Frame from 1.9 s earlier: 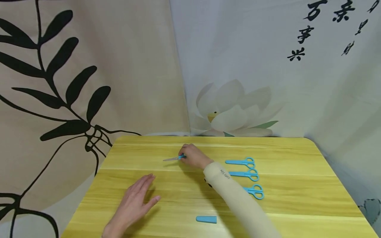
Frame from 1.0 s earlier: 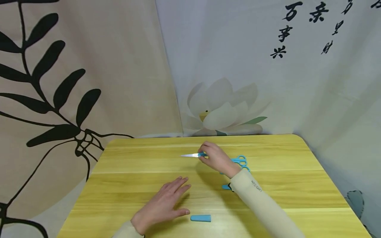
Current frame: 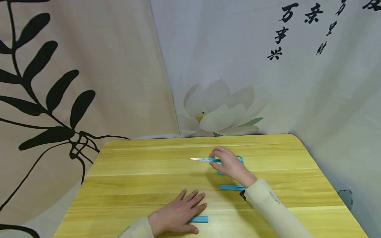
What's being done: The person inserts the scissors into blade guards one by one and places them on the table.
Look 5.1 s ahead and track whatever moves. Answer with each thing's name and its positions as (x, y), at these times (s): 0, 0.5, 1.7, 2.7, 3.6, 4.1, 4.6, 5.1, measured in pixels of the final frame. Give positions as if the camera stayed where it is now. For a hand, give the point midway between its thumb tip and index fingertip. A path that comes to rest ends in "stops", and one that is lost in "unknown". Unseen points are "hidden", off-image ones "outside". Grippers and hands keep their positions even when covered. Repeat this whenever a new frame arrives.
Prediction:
blue-handled scissors: (209, 160) (210, 161) (211, 167) (212, 173) (208, 178) (208, 178) stops
blue blade guard: (198, 219) (201, 218) (190, 193) (179, 179) (180, 179) (182, 179) (185, 178) (187, 178)
left hand: (200, 216) (198, 217) (186, 193) (176, 180) (177, 179) (178, 180) (181, 179) (183, 178)
right hand: (206, 162) (207, 164) (208, 169) (209, 175) (206, 179) (205, 179) (203, 179) (202, 179)

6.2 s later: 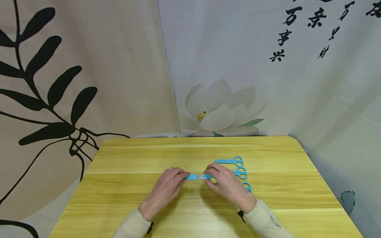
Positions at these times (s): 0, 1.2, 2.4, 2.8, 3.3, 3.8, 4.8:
left hand: (185, 178) (186, 178) (187, 178) (188, 178) (189, 179) (189, 179) (192, 181)

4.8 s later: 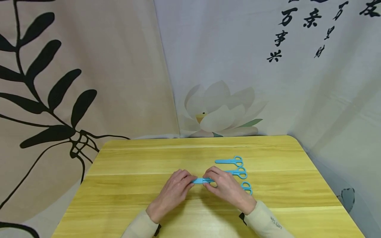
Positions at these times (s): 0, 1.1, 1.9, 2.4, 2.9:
blue-handled scissors: (204, 180) (219, 168) (228, 151) (228, 149) hidden
blue blade guard: (194, 181) (209, 170) (219, 151) (220, 150) hidden
left hand: (192, 181) (182, 178) (171, 177) unknown
right hand: (200, 182) (216, 170) (224, 152) (225, 149) unknown

